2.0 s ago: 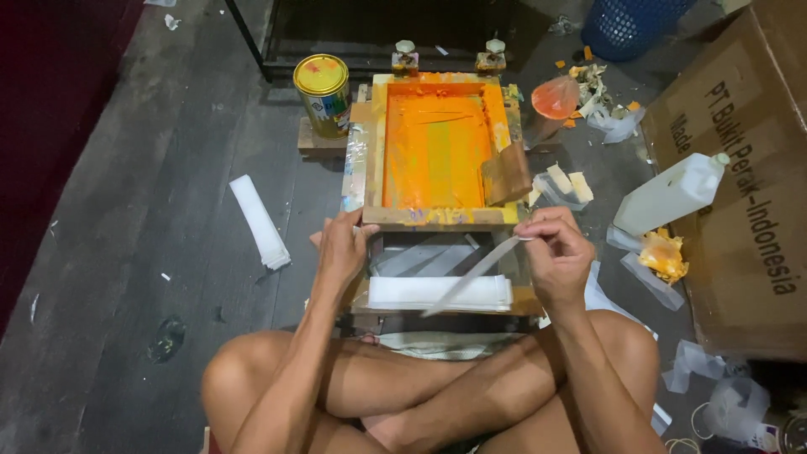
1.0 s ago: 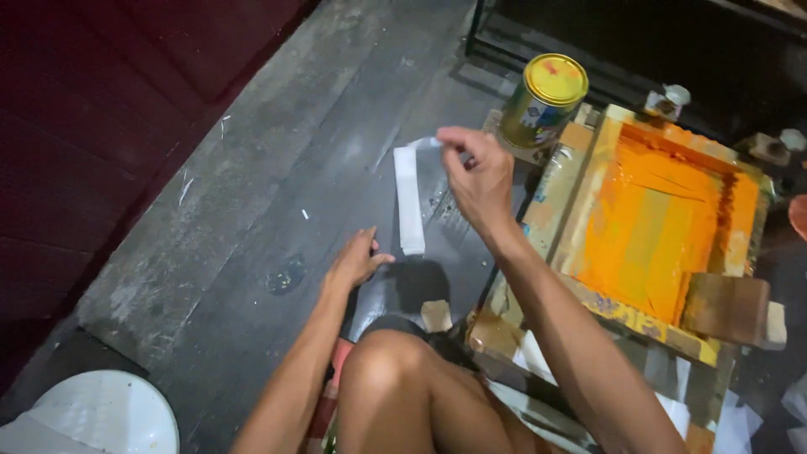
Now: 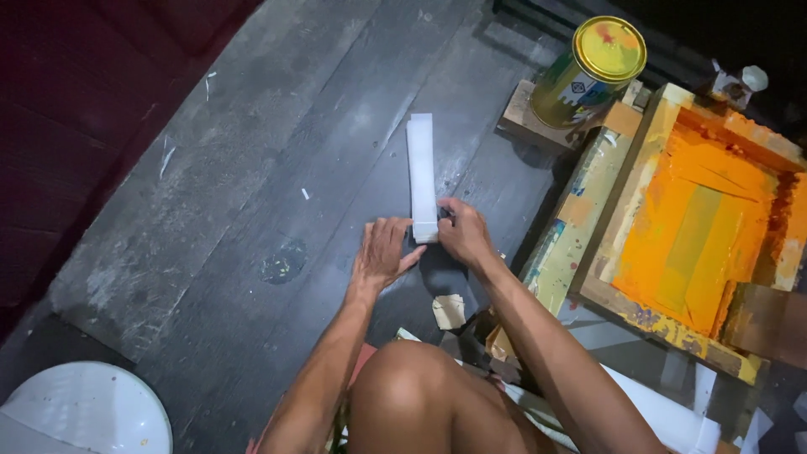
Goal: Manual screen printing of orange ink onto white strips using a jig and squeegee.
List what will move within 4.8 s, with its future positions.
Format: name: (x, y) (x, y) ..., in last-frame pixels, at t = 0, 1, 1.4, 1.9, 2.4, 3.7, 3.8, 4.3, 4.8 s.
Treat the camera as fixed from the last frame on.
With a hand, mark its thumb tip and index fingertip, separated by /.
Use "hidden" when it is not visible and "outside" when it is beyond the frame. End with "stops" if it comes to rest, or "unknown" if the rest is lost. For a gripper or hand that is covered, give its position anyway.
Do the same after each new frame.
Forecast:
wooden screen frame with orange ink: (701, 232) (701, 232) (701, 232) (701, 232) (701, 232) outside outside outside outside
stack of white strips: (656, 411) (656, 411) outside (641, 453) (599, 428) stops
translucent white strip: hidden hidden hidden outside (665, 440) (685, 329) (683, 327) (680, 323) (694, 333)
left hand: (423, 247)/(410, 221) (487, 269)/(482, 254) outside/(624, 411) outside/(621, 420) (600, 394)/(599, 388) (784, 320)/(753, 264) (786, 320)/(758, 263) (781, 318)/(747, 261) (769, 318)/(730, 260)
right hand: (444, 223)/(437, 205) (682, 423)/(673, 388) outside/(705, 449) outside outside (642, 403)/(651, 366) (638, 401)/(650, 363) (636, 393)/(650, 356) (651, 405)/(670, 365)

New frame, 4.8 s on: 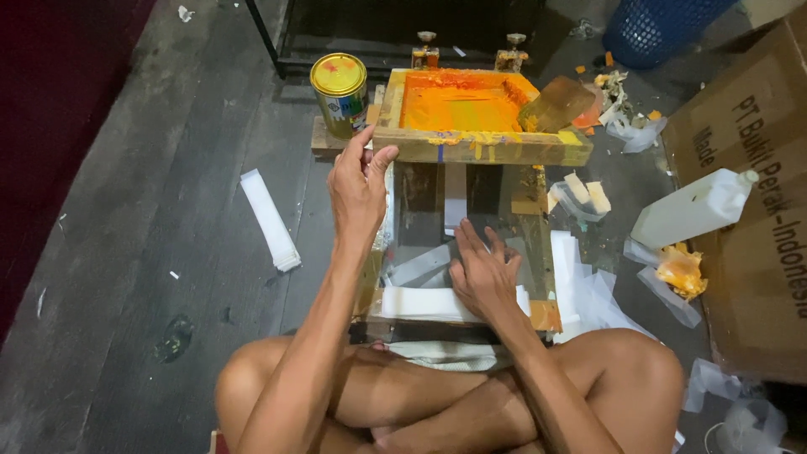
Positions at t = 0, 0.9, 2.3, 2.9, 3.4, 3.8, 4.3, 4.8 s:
wooden screen frame with orange ink: (470, 113) (461, 161) (456, 156) stops
wooden squeegee: (556, 105) (556, 105) (556, 105) (556, 105) (556, 105) (556, 105) (471, 109) (443, 157)
stack of white strips: (441, 303) (441, 303) (454, 294) (456, 294) stops
left hand: (395, 147)/(374, 128) (401, 244)/(389, 225) (423, 297)/(424, 289) (419, 313)/(420, 288) (426, 314)/(435, 282) (408, 214)/(385, 200) (403, 172)/(385, 169) (401, 174)/(381, 172)
right hand: (458, 263)/(458, 230) (479, 278)/(468, 254) (499, 307)/(500, 298) (505, 317)/(497, 292) (498, 318)/(496, 285) (530, 235)/(558, 209) (476, 138)/(474, 124) (460, 187)/(460, 195)

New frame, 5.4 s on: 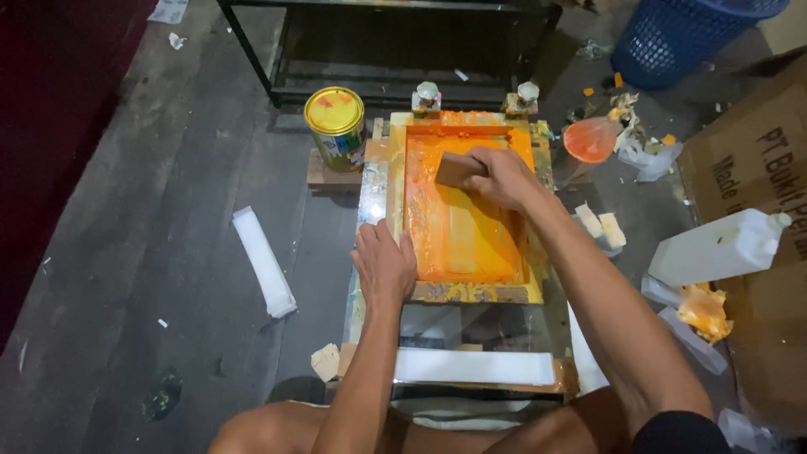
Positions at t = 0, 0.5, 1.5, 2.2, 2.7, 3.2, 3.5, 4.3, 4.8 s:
wooden squeegee: (462, 172) (472, 274) (466, 264) (468, 269) (465, 166) (469, 273) (465, 185) (465, 250) (464, 231)
right hand: (470, 180)/(469, 175) (488, 287)/(464, 274) (481, 277)/(468, 260) (487, 277)/(469, 261) (470, 176)/(469, 157) (481, 286)/(471, 266) (474, 204)/(468, 184) (480, 259)/(467, 242) (476, 245)/(465, 228)

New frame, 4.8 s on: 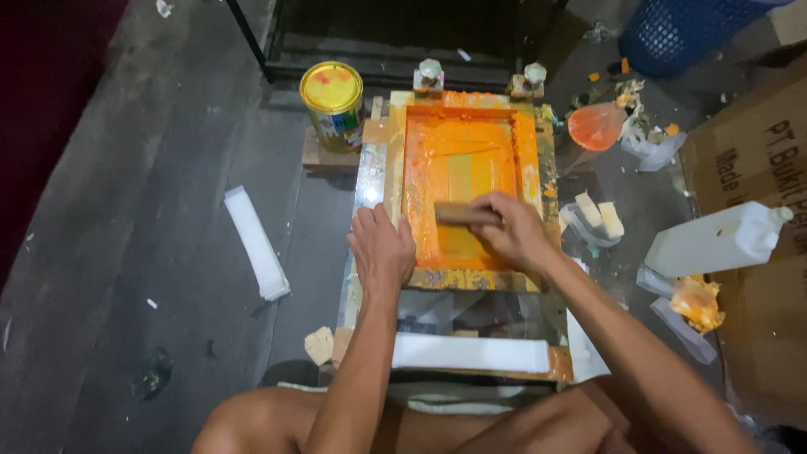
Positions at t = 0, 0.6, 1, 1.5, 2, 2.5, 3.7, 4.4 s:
wooden squeegee: (468, 216) (465, 144) (483, 278) (515, 272) (490, 257) (468, 145) (468, 246) (461, 164)
left hand: (403, 216)/(386, 211) (401, 214)/(386, 208) (407, 219)/(386, 212) (411, 244)/(390, 228) (403, 220)/(381, 210) (403, 197)/(386, 194) (405, 207)/(385, 199) (402, 196)/(385, 192)
right hand: (479, 230)/(469, 212) (466, 166)/(467, 142) (481, 272)/(471, 251) (507, 241)/(517, 232) (489, 243)/(502, 221) (470, 164)/(466, 147) (484, 262)/(474, 240) (468, 192)/(470, 171)

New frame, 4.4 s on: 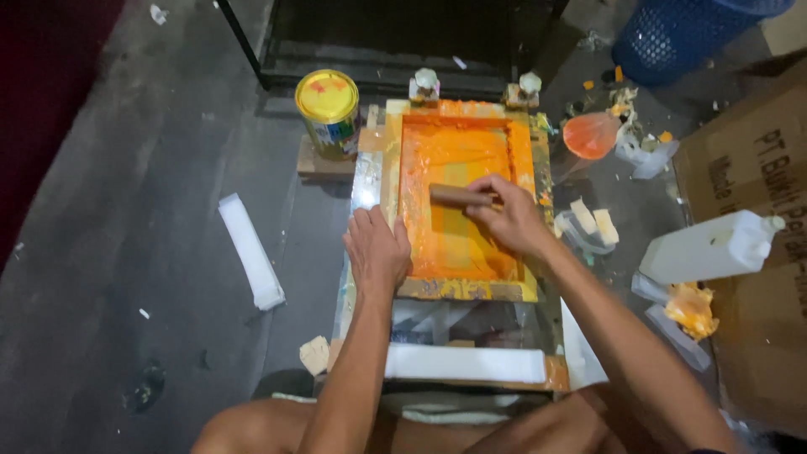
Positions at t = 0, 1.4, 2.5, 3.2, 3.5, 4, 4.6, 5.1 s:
wooden screen frame with orange ink: (459, 198) (459, 198) (487, 191) (482, 192) (472, 205) (466, 190) stops
wooden squeegee: (462, 198) (475, 253) (536, 238) stops
translucent white strip: hidden hidden (473, 280) (524, 339) (500, 336) (311, 268) (218, 236) (237, 238)
left hand: (400, 218)/(382, 213) (403, 223)/(382, 214) (426, 267)/(391, 231) (424, 284)/(393, 249) (415, 305)/(389, 271) (280, 270)/(267, 264) (242, 282)/(239, 275) (243, 278)/(245, 269)
right hand: (467, 214)/(469, 192) (494, 272)/(501, 250) (478, 350)/(476, 332) (568, 346)/(594, 314) (569, 331)/(572, 325) (337, 233)/(331, 223) (234, 260)/(225, 256) (269, 278)/(258, 279)

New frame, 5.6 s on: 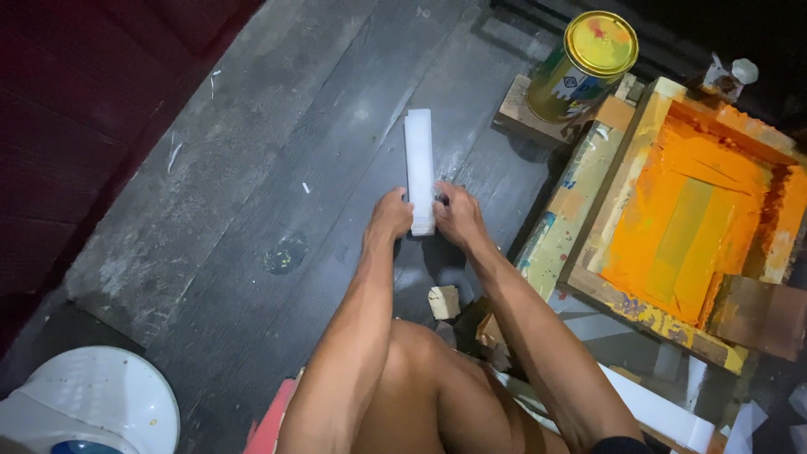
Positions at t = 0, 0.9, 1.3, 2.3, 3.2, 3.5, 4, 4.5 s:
stack of white strips: (653, 406) (653, 406) (653, 406) (613, 430) (627, 437) (634, 439) (631, 437) outside
left hand: (408, 203)/(399, 190) (411, 209)/(409, 200) (407, 213)/(411, 210) (591, 449)/(610, 404) (599, 423)/(585, 417) (602, 427)/(586, 421) (589, 420)/(596, 411) outside/(667, 445)
right hand: (438, 206)/(435, 187) (430, 213)/(433, 202) (432, 216)/(433, 204) outside/(651, 431) outside outside/(673, 447) outside outside

